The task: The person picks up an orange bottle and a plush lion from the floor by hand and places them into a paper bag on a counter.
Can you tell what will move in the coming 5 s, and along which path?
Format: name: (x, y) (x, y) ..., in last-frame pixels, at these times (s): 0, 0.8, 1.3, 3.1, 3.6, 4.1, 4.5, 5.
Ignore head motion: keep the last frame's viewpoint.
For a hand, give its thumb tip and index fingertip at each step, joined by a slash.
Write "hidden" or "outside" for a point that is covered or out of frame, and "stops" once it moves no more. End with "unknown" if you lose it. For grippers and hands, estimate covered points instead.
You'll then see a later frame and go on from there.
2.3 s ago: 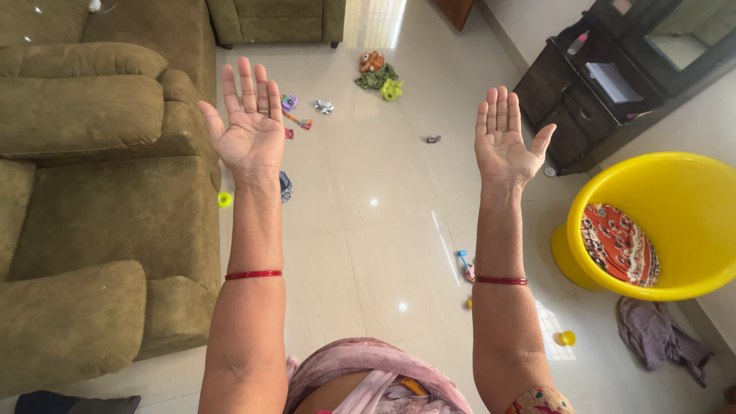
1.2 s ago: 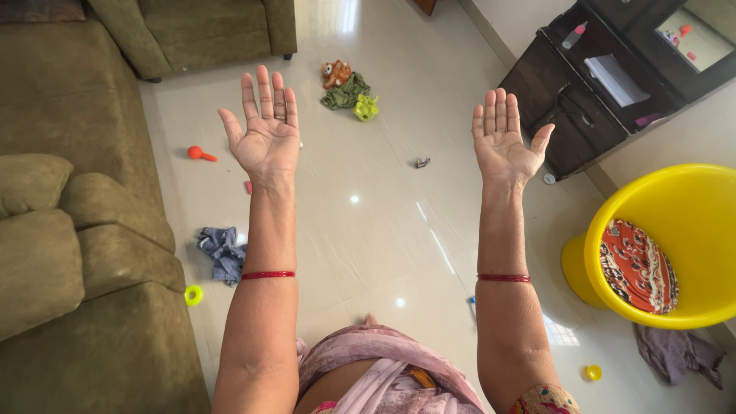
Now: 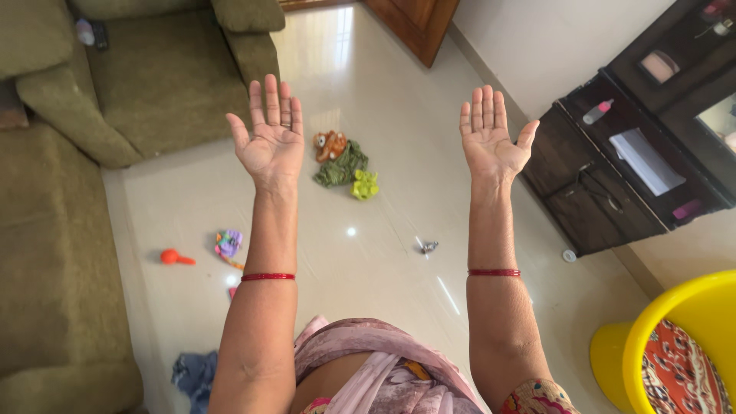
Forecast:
orange plush lion: (330, 146) (330, 146) (330, 146) (336, 167) (339, 163) (343, 158) (364, 93) (455, 23)
left hand: (226, 113)/(253, 83) (242, 24)/(266, 4) outside (311, 154)/(315, 158) unknown
right hand: (537, 121)/(496, 92) (465, 26)/(439, 9) outside unknown

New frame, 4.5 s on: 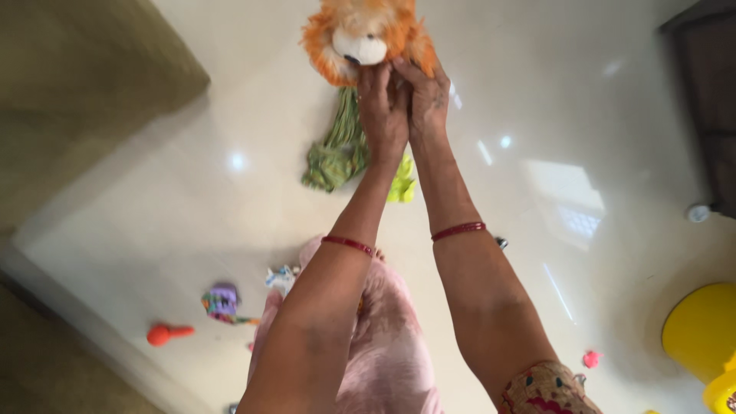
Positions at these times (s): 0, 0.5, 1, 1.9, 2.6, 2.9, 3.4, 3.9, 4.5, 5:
orange plush lion: (368, 40) outside hidden outside outside outside outside outside outside outside
left hand: (406, 81)/(393, 52) outside unknown
right hand: (403, 59)/(408, 41) outside unknown

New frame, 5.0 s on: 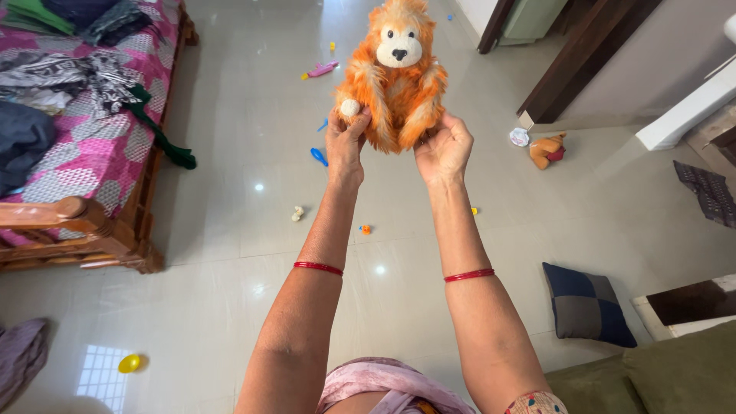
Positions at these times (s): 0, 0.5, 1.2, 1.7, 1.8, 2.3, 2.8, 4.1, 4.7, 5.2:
orange plush lion: (393, 78) (430, 16) outside outside outside outside outside outside outside outside
left hand: (366, 112)/(356, 99) (407, 44)/(394, 35) outside outside outside outside outside outside outside outside
right hand: (447, 113)/(428, 101) (455, 40)/(451, 37) outside outside outside outside outside outside outside outside

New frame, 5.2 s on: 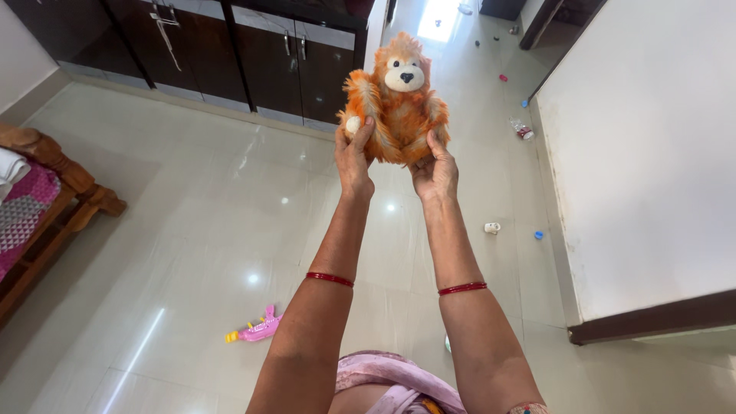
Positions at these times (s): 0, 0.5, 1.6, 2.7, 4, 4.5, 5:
orange plush lion: (398, 102) (395, 38) outside outside outside outside outside
left hand: (369, 119)/(355, 117) (372, 50)/(359, 55) outside outside outside outside outside
right hand: (433, 131)/(429, 129) (426, 59)/(422, 60) outside outside outside outside outside

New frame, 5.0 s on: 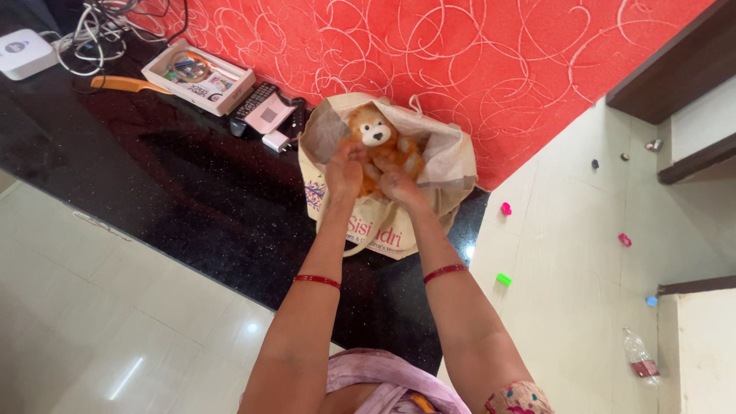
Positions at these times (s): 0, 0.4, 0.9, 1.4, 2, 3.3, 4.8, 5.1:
left hand: (352, 154)/(360, 147) (346, 153)/(351, 150) (283, 170)/(318, 142) (198, 325)/(226, 266) outside (485, 316)/(526, 276) outside outside
right hand: (384, 181)/(370, 162) (388, 157)/(382, 151) (447, 144)/(400, 130) (371, 214)/(314, 210) (222, 361)/(132, 392) (649, 296)/(604, 268) outside outside

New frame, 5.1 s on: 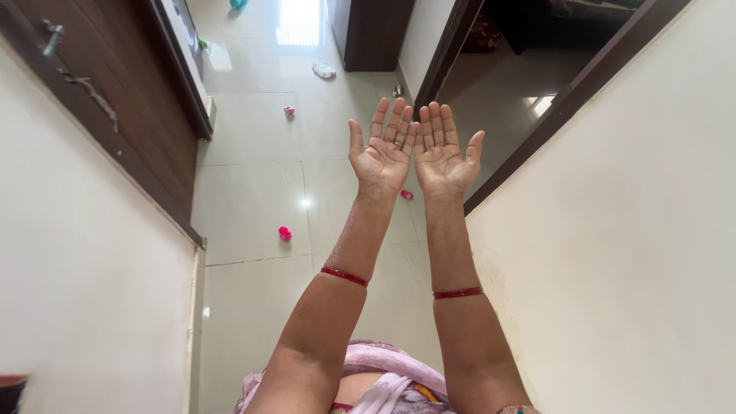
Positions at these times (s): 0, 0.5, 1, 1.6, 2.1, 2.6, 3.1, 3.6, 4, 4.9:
left hand: (349, 121)/(383, 103) (346, 75)/(372, 57) outside outside outside outside outside outside outside outside
right hand: (483, 132)/(444, 109) (474, 77)/(442, 59) outside outside outside outside outside outside outside outside

